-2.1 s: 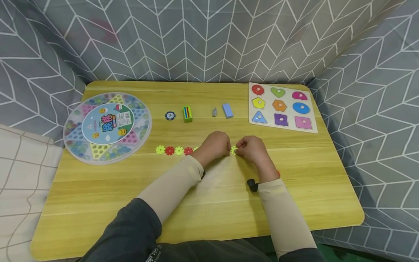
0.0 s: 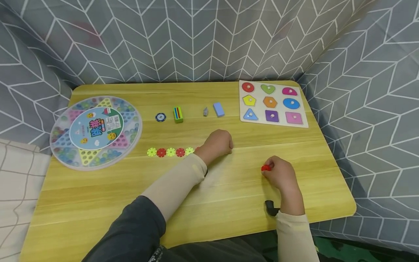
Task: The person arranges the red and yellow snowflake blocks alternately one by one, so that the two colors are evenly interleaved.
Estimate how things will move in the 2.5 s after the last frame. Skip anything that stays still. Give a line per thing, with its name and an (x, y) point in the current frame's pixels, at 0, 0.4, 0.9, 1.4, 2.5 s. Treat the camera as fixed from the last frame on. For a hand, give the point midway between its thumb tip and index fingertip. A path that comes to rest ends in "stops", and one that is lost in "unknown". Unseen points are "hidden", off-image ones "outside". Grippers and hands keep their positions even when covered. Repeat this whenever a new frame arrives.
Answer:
red snowflake block: (266, 168) (253, 162) (243, 147) (237, 149) (236, 150)
right hand: (264, 171) (255, 160) (242, 145) (236, 146) (241, 147)

